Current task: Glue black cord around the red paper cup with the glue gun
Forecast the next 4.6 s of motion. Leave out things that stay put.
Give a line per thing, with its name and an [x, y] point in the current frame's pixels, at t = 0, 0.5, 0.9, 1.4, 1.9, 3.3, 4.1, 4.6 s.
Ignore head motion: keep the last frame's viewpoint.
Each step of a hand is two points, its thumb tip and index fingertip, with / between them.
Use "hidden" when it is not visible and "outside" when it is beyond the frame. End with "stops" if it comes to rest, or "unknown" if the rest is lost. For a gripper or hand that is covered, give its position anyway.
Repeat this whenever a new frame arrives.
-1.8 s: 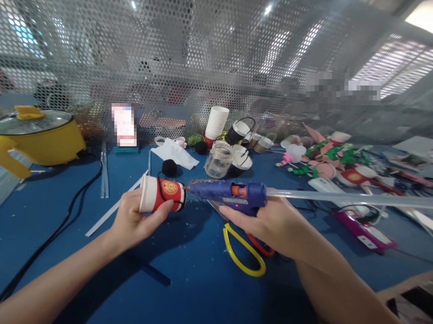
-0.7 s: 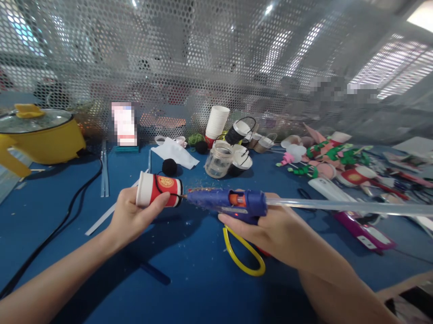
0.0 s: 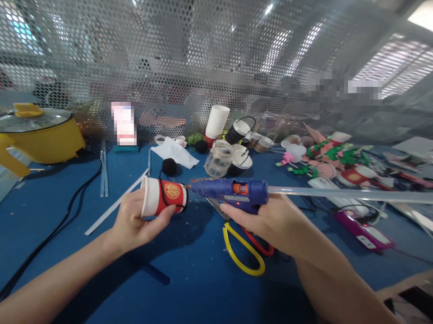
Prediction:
red and white paper cup: [164, 196] [162, 194] [160, 191] [165, 196] [163, 194] [166, 199] [170, 204] [169, 205]
blue hot glue gun: [235, 191] [236, 194] [234, 200] [234, 191] [235, 153] [233, 149] stops
black cord: [162, 188] [160, 185] [157, 183] [163, 188] [159, 186] [168, 183] [194, 186] [192, 189]
left hand: [173, 207]/[170, 216] [171, 201]/[159, 219] [170, 196]/[151, 217] [174, 208]/[170, 217] [172, 201]/[162, 219] [177, 207]/[171, 220] [179, 210]/[177, 222] [176, 213]/[165, 232]
right hand: [236, 207]/[216, 203] [237, 210]/[218, 207] [232, 211]/[222, 214] [238, 207]/[217, 205] [228, 167]/[233, 166] [177, 192]/[183, 198] [193, 177]/[188, 174] [191, 182]/[185, 180]

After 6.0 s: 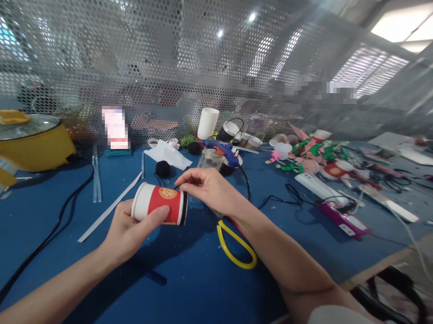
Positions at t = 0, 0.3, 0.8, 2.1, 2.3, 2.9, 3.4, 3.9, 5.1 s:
red and white paper cup: [160, 204] [160, 204] [160, 205] [162, 201] [160, 206] [163, 203] [164, 203] [167, 211] [162, 204]
black cord: [184, 194] [183, 195] [183, 195] [182, 195] [181, 199] [182, 193] [181, 194] [181, 214] [154, 190]
left hand: [168, 208]/[167, 219] [172, 203]/[168, 212] [171, 196]/[167, 209] [166, 188]/[171, 198] [168, 194]/[172, 201] [178, 205]/[178, 209] [173, 200]/[176, 205] [179, 206]/[179, 214] [173, 197]/[172, 204]
right hand: [182, 187]/[176, 187] [182, 187]/[175, 187] [182, 188]/[176, 188] [184, 211]/[192, 213] [183, 221]/[189, 218] [184, 207]/[190, 208] [184, 208]/[191, 211] [187, 210]/[166, 196] [235, 152]/[236, 160]

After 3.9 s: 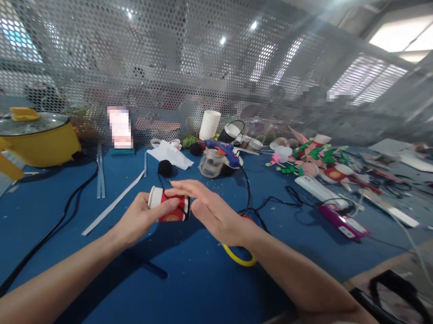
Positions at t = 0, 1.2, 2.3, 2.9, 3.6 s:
black cord: [183, 209] [158, 185] stops
left hand: [181, 200]/[181, 208] [175, 192]/[174, 200] [177, 194]/[177, 199] stops
right hand: [190, 202]/[169, 190] [236, 150]/[237, 159] [220, 213]/[219, 213] [236, 237]/[237, 245] [221, 152]/[225, 156]

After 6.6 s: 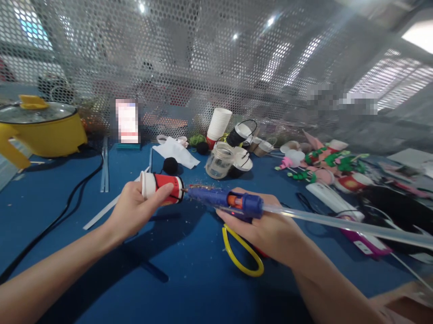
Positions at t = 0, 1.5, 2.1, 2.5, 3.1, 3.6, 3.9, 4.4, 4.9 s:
blue hot glue gun: [229, 200] [233, 196] [232, 198] [231, 199] [229, 201] [228, 204] [227, 205] [226, 206] [225, 210]
left hand: [175, 187]/[175, 194] [175, 194]/[157, 212] [176, 193]/[159, 212] [176, 192]/[161, 211] [176, 192]/[166, 209] [175, 190]/[171, 205] [176, 189]/[174, 201] [176, 187]/[173, 201] [173, 184]/[165, 202]
right hand: [221, 207]/[229, 218] [224, 204]/[222, 212] [225, 207]/[221, 213] [221, 208]/[229, 215] [222, 209]/[230, 218] [221, 211]/[233, 220] [220, 211]/[234, 220] [221, 213]/[232, 222] [221, 215]/[230, 224]

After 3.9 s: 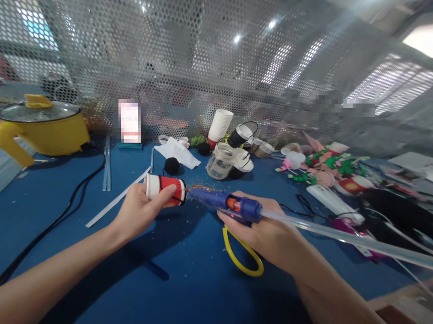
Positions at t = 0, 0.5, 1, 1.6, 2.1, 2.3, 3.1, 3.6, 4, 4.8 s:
left hand: [178, 188]/[176, 200] [178, 186]/[175, 200] [175, 183]/[167, 201] [177, 183]/[169, 200] [176, 186]/[173, 198] [175, 191]/[168, 206] [175, 199]/[164, 216] [176, 192]/[158, 211] [178, 187]/[177, 198] [174, 183]/[167, 199]
right hand: [222, 211]/[235, 220] [222, 212]/[233, 221] [222, 214]/[231, 224] [224, 214]/[228, 222] [228, 211]/[222, 217] [229, 207]/[222, 217] [225, 207]/[222, 213] [228, 209]/[226, 217] [224, 211]/[230, 220] [222, 217]/[232, 227]

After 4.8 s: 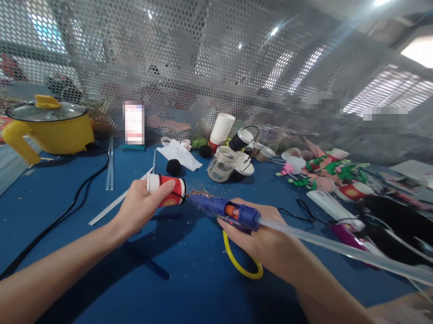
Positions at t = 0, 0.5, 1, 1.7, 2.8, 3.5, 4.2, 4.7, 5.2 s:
red and white paper cup: [166, 190] [166, 188] [168, 184] [166, 196] [178, 215] [181, 220] stops
blue hot glue gun: [227, 211] [235, 188] [243, 165] [232, 153] [247, 163] stops
black cord: [160, 180] [160, 179] [162, 177] [159, 186] [184, 194] [201, 201] [204, 202] [202, 202] [201, 205]
left hand: [177, 183]/[170, 199] [178, 184]/[174, 198] [180, 185]/[178, 196] [179, 194]/[176, 204] [186, 196]/[179, 224] [188, 199]/[182, 223] [189, 197]/[184, 217] [189, 205]/[184, 223] [188, 208]/[179, 228]

